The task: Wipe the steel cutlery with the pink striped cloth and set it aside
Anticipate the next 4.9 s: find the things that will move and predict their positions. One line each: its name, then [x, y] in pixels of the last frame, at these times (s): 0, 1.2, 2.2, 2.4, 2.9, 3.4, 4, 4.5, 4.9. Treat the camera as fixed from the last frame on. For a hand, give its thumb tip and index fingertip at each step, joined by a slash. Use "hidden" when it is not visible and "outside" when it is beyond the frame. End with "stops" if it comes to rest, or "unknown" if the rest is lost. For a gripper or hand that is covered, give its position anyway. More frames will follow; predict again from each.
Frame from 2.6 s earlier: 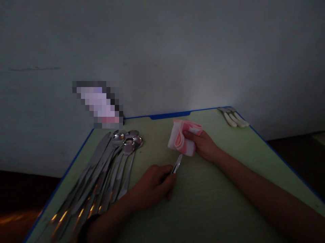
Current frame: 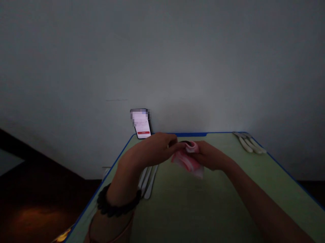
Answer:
steel soup spoon: hidden [190, 143] [195, 136] [196, 147] [196, 157] [197, 154] [195, 156] [195, 152] [201, 156]
pink and white striped cloth: [188, 159] [195, 154] [214, 158] [218, 159] [217, 168] [215, 165] [214, 151] [211, 169] [215, 173]
left hand: [184, 147]/[175, 153] [184, 138]/[177, 153] [184, 124]/[181, 129] [189, 135]/[185, 147] [193, 160]/[187, 165] [191, 154]/[190, 156] [187, 157]/[185, 162] [192, 153]/[189, 155] [198, 159]/[195, 155]
right hand: [187, 154]/[181, 156] [197, 154]/[192, 153] unknown

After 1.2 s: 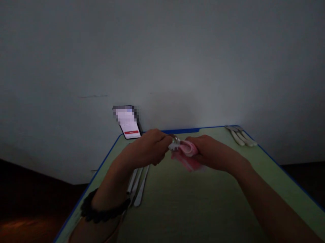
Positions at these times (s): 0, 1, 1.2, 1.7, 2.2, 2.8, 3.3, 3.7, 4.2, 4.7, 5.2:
steel soup spoon: [181, 143] [186, 136] [187, 148] [189, 158] [190, 154] [187, 158] [187, 153] [194, 157] [193, 151] [194, 159] [193, 157]
pink and white striped cloth: [187, 155] [207, 159] [212, 160] [211, 168] [209, 166] [207, 151] [205, 171] [209, 175] [223, 170] [217, 180] [220, 179]
left hand: [174, 139]/[167, 156] [173, 123]/[171, 129] [180, 135]/[176, 148] [185, 162]/[179, 167] [183, 156]/[182, 157] [178, 160]/[177, 164] [184, 155]/[180, 156] [191, 161]/[188, 156] [183, 156]/[180, 154] [188, 163]/[185, 158] [184, 162]/[181, 156]

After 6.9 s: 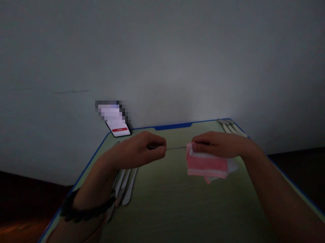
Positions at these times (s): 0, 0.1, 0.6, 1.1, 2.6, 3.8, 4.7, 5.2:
steel soup spoon: [177, 148] [177, 149] [178, 152] [181, 140] [176, 139] [144, 121] [170, 161] [173, 157]
pink and white striped cloth: [208, 163] [205, 165] [204, 167] [207, 161] [182, 156] [181, 134] [180, 140] [173, 138]
left hand: [166, 150]/[159, 160] [167, 152]/[160, 161] [173, 155]/[169, 162] [170, 148]/[170, 134] [174, 133]/[173, 140] [145, 112]/[148, 121] [175, 158]/[180, 164] [176, 160]/[181, 165]
right hand: [193, 149]/[199, 156] [189, 152]/[195, 158] [187, 154]/[193, 160] [197, 148]/[200, 153] [178, 144]/[182, 148] [190, 126]/[183, 131] [173, 151]/[174, 149] [177, 136]/[177, 143]

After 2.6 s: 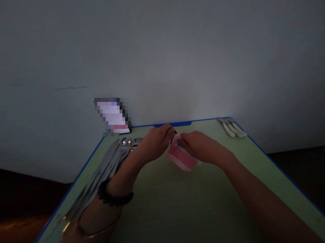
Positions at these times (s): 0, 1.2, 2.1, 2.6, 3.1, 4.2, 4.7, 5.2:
steel soup spoon: [176, 138] [144, 119] [170, 159] [173, 155] [176, 150] [175, 152] stops
pink and white striped cloth: [182, 154] [181, 132] [180, 138] [173, 137] [179, 134] [177, 135] stops
left hand: [173, 132]/[173, 138] [145, 110]/[148, 119] [174, 156]/[180, 163] [176, 159]/[180, 163] [175, 159]/[179, 162] [175, 162]/[178, 164] stops
right hand: [178, 142]/[182, 146] [190, 124]/[183, 129] [173, 149]/[173, 147] [177, 134]/[176, 142] [185, 128]/[180, 136] [182, 129]/[180, 137] stops

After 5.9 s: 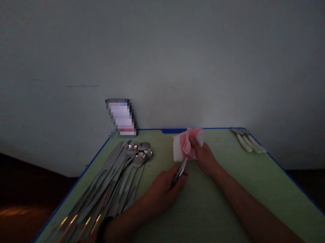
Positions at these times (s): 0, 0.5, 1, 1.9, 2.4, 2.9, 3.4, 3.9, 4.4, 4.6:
steel soup spoon: [184, 164] [185, 156] [183, 159] [179, 168] [180, 168] [180, 167] [181, 165] [175, 170] [178, 166] [180, 166]
pink and white striped cloth: [187, 144] [200, 139] [194, 142] [184, 147] [185, 145] [185, 145] [188, 142] [179, 150] [182, 147] [185, 144]
left hand: [184, 178]/[187, 179] [177, 168]/[180, 159] [180, 173]/[185, 172] [183, 187]/[190, 192] [182, 188]/[190, 193] [182, 186]/[190, 190] [181, 185]/[190, 189] [179, 180]/[188, 186] [181, 184]/[187, 190] [182, 185]/[190, 193]
right hand: [192, 140]/[187, 147] [215, 130]/[195, 129] unknown

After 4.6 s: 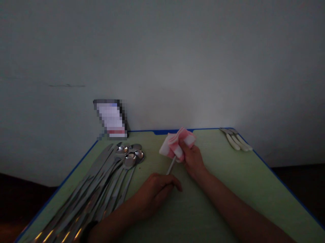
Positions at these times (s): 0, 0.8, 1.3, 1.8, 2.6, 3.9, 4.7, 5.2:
steel soup spoon: [171, 166] [172, 166] [172, 165] [173, 167] [167, 168] [174, 165] [175, 156] [175, 169]
pink and white striped cloth: [177, 144] [176, 145] [176, 145] [180, 143] [166, 155] [180, 145] [175, 147] [177, 147]
left hand: [173, 185]/[181, 192] [173, 186]/[182, 192] [173, 186]/[182, 192] [173, 190]/[182, 198] [174, 181]/[181, 187] [172, 187]/[180, 195] [173, 168]/[171, 185] [176, 179]/[170, 191]
right hand: [182, 140]/[179, 144] [180, 142]/[177, 145] [182, 141]/[175, 147] [183, 140]/[179, 137] [171, 152]/[166, 155] [185, 140]/[177, 148] [181, 144]/[175, 147] [182, 141]/[177, 143]

